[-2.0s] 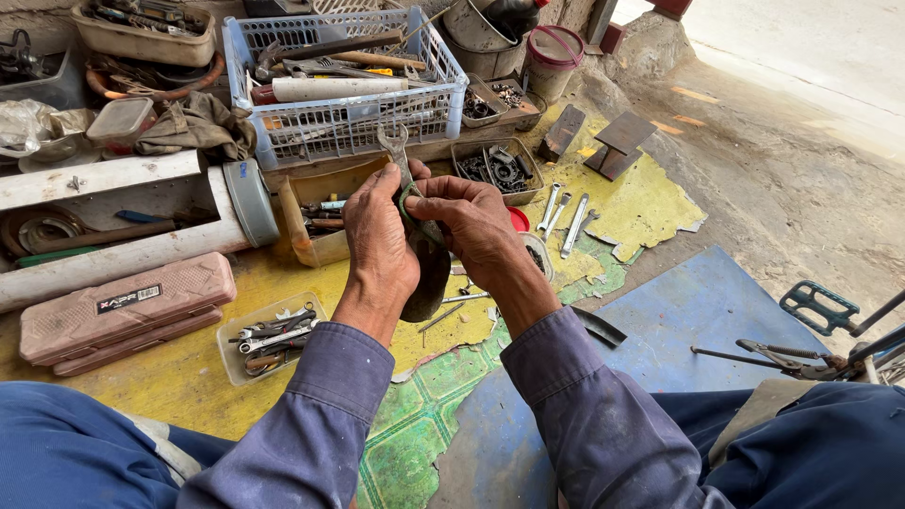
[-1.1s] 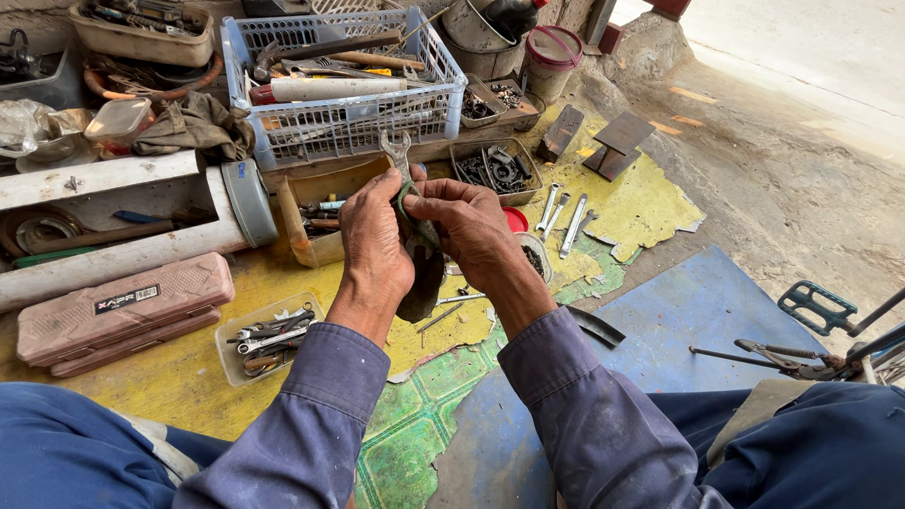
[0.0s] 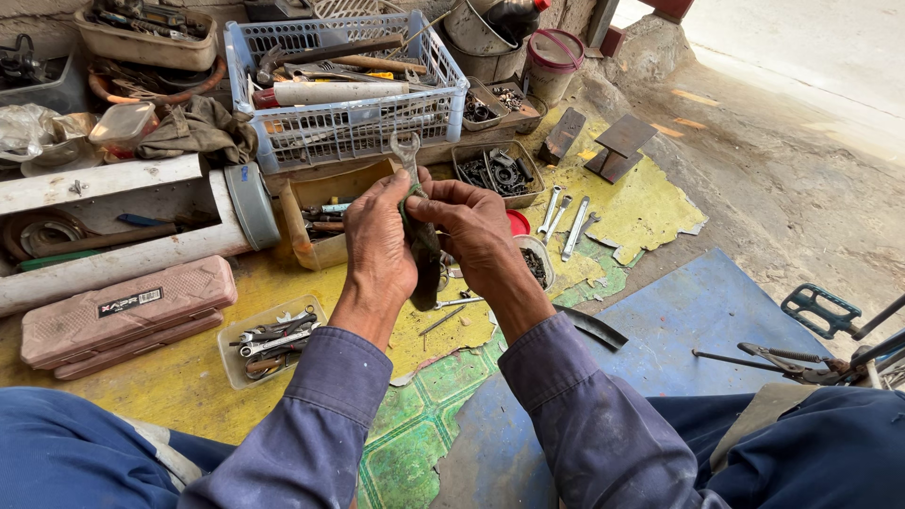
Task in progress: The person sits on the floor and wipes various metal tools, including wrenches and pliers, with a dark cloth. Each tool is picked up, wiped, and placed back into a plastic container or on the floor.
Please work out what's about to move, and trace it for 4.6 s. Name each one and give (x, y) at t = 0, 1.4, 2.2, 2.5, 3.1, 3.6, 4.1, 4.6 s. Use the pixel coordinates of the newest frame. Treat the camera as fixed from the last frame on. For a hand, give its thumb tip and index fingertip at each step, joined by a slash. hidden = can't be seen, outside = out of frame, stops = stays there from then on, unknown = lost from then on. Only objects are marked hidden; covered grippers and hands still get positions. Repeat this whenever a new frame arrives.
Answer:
dark cloth rag: (423, 254) (425, 266) (402, 282) (398, 290) (408, 278) (405, 294) (421, 308) (424, 310)
dull steel open-end wrench: (412, 173) (400, 206) (360, 209) (354, 213) (368, 217) (361, 259) (281, 336) (269, 334)
left hand: (401, 174)/(418, 173) (391, 177)/(411, 181) (323, 175)/(349, 175) (316, 183)/(343, 182) (366, 212)/(384, 213) (370, 254)/(377, 249) (292, 329)/(294, 331) (272, 330)/(282, 336)
right hand: (414, 200)/(416, 196) (416, 197)/(415, 204) (391, 221)/(379, 229) (390, 234)/(376, 241) (405, 234)/(405, 241) (410, 255)/(413, 259) (431, 273)/(433, 277) (436, 272)/(438, 276)

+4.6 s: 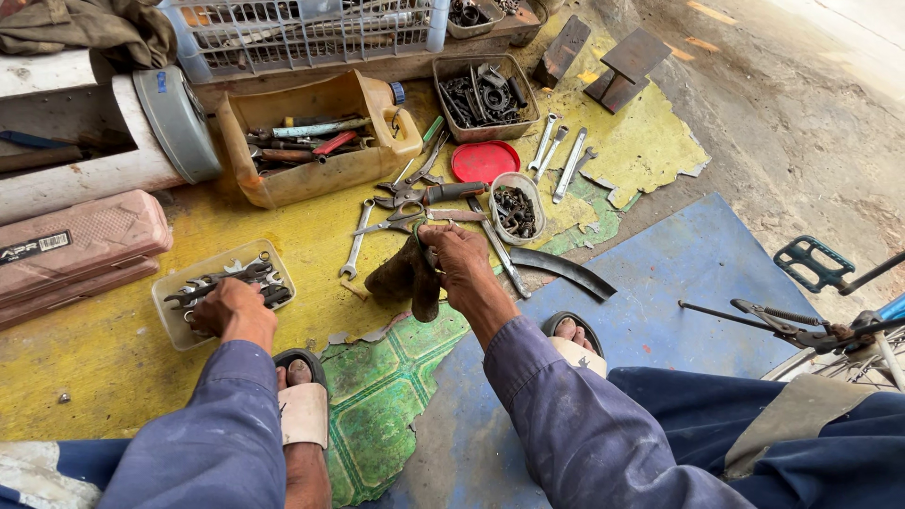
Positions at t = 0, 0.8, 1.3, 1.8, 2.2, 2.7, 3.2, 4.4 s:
dark cloth rag: (407, 274) (428, 279) (464, 292) (462, 290) (461, 298) (437, 270) (456, 240) (438, 189)
small silver combination wrench: hidden (438, 253) (438, 253) (438, 253) (427, 264) (368, 182) (427, 177) (413, 111)
left hand: (222, 285)/(236, 291) (578, 436)/(577, 449) unknown
right hand: (422, 229)/(424, 233) (473, 244)/(473, 243) (490, 250)/(494, 249) (479, 259)/(478, 253) (464, 278)/(473, 272) (413, 215)/(413, 217) (460, 138)/(456, 149) (440, 149)/(425, 128)

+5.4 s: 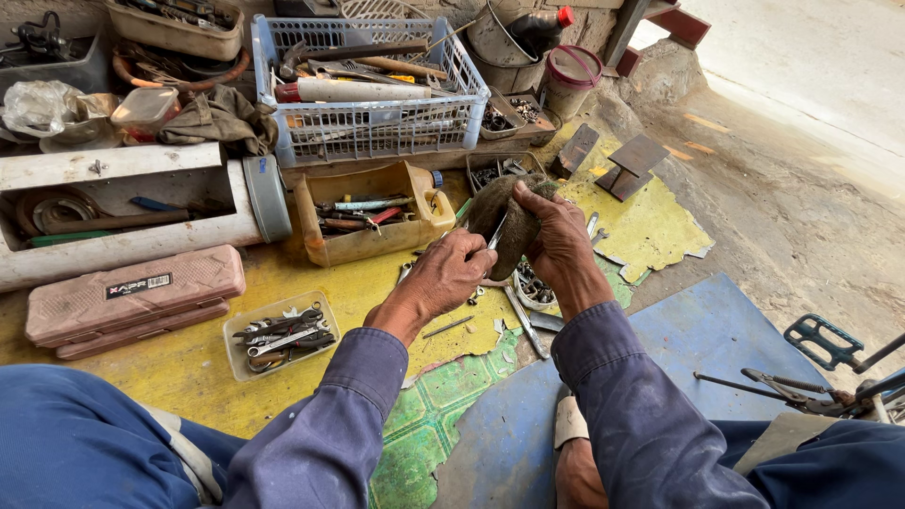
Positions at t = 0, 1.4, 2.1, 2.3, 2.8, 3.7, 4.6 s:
dark cloth rag: (501, 219) (465, 217) (463, 217) (457, 212) (450, 268) (439, 262) (448, 267)
small silver combination wrench: (496, 235) (495, 194) (496, 176) (490, 177) (442, 183) (403, 181) (421, 191)
left hand: (494, 255)/(478, 265) (479, 217)/(492, 230) (465, 206)/(474, 226) (456, 201)/(465, 225) (442, 198)/(436, 227) (406, 181)/(412, 186) (421, 182)/(433, 188)
right hand: (524, 184)/(523, 187) (501, 178)/(488, 200) (479, 193)/(478, 198) (473, 198)/(474, 205) (448, 219)/(439, 228) (445, 215)/(441, 229) (448, 205)/(431, 221)

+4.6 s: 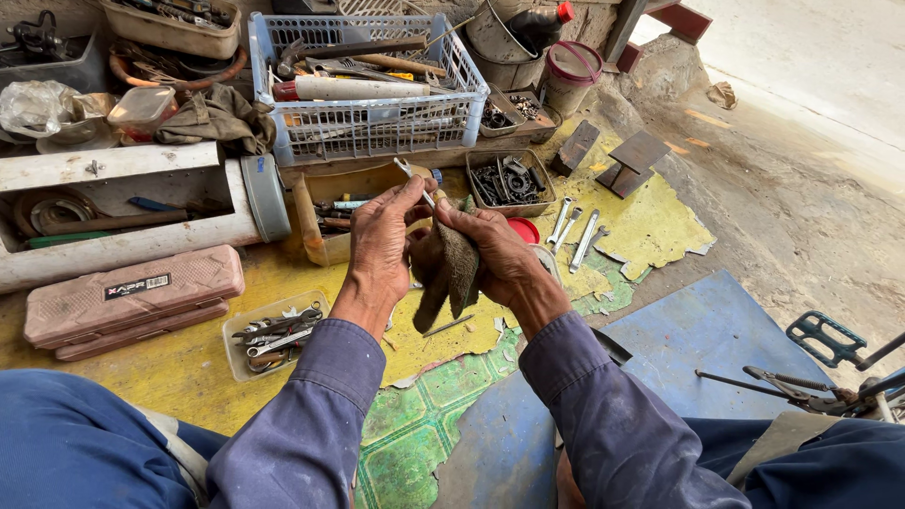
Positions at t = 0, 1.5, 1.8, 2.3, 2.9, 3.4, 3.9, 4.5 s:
dark cloth rag: (447, 266) (483, 219) (454, 230) (411, 286) (424, 265) (439, 238) (451, 232) (428, 265)
small silver combination wrench: (421, 189) (442, 251) (413, 216) (389, 198) (388, 185) (397, 188) (388, 196) (399, 218)
left hand: (419, 180)/(432, 186) (459, 211)/(464, 225) (411, 181)/(420, 193) (380, 177)/(391, 181) (362, 163)/(380, 157) (383, 177)/(391, 183) (372, 182)/(382, 193) (402, 204)/(406, 239)
right hand: (446, 203)/(430, 220) (498, 187)/(481, 185) (476, 186)/(458, 201) (407, 232)/(403, 252) (444, 213)/(431, 211) (448, 204)/(443, 194) (482, 183)/(470, 187) (416, 238)/(419, 212)

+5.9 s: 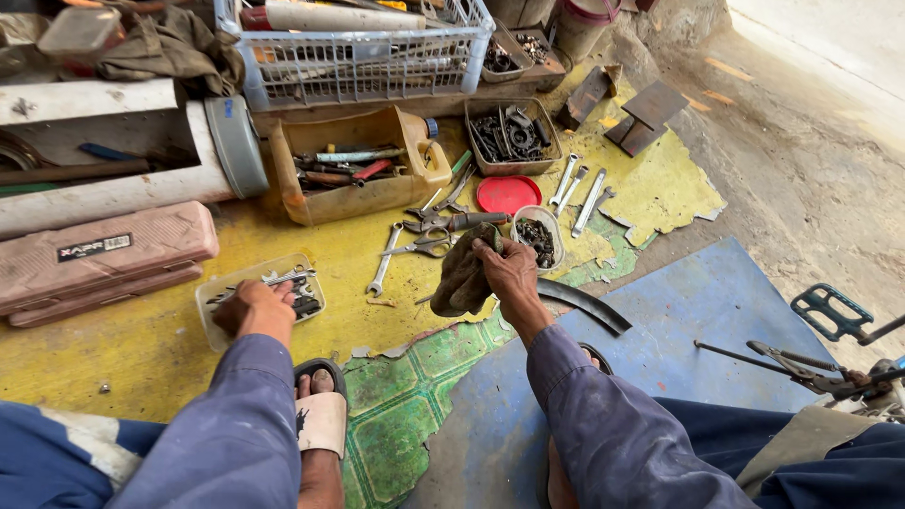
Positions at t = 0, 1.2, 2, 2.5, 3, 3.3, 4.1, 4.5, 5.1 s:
dark cloth rag: (464, 271) (459, 278) (465, 275) (477, 271) (478, 269) (474, 264) (477, 260) (497, 252) (509, 267)
larger silver combination wrench: (385, 257) (385, 257) (385, 257) (385, 257) (388, 255) (378, 256) (485, 159) (486, 174) (523, 183)
left hand: (241, 289)/(253, 297) (293, 330)/(275, 306) (296, 319)/(285, 308) (385, 281)/(367, 271) (377, 291)/(373, 288) (386, 269)/(374, 275) (474, 203)/(466, 209) (471, 209)/(462, 212) (501, 230)/(504, 244)
right hand: (476, 242)/(476, 251) (470, 249)/(467, 252) (476, 247)/(475, 252) (506, 233)/(494, 239) (526, 232)/(489, 237) (524, 235)/(488, 234) (491, 207)/(478, 205) (515, 199)/(489, 198) (521, 193)/(518, 196)

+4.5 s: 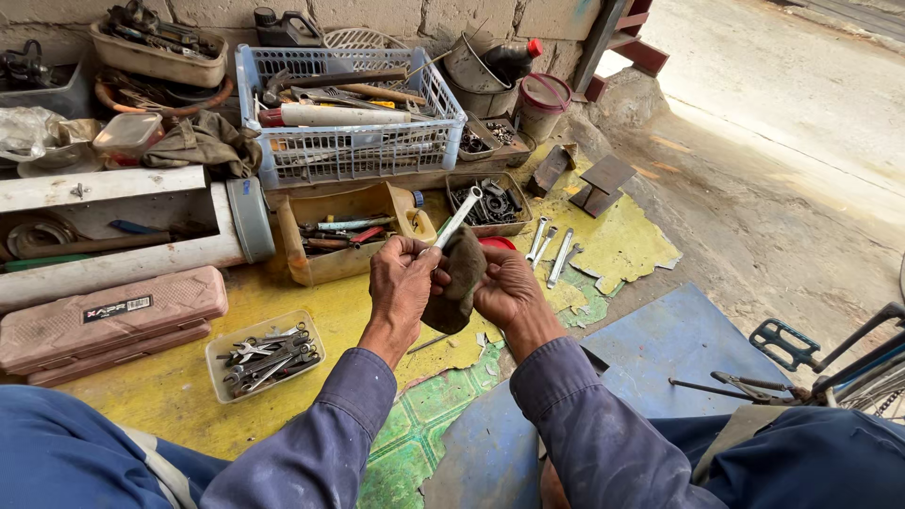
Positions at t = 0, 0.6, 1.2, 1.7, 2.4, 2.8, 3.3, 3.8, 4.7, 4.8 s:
dark cloth rag: (458, 280) (471, 295) (481, 266) (481, 264) (515, 235) (518, 252) (523, 243) (517, 236) (487, 249) (474, 262)
larger silver combination wrench: (452, 226) (484, 231) (491, 239) (491, 236) (504, 240) (504, 245) (511, 243) (506, 237) (495, 218) (485, 208)
left hand: (436, 248)/(430, 251) (461, 263)/(464, 275) (472, 266)/(472, 279) (476, 261)/(477, 268) (482, 263)/(483, 270) (482, 264)/(482, 274) (482, 265)/(484, 273) (471, 259)/(479, 267) (475, 251)/(477, 259) (467, 240)/(471, 252)
right hand: (469, 239)/(449, 239) (475, 236)/(475, 240) (498, 228)/(488, 238) (503, 217)/(496, 226) (550, 211)/(540, 209) (543, 210)/(543, 204) (555, 206)/(548, 206) (581, 205)/(544, 201) (507, 213)/(495, 218) (486, 228)/(473, 228)

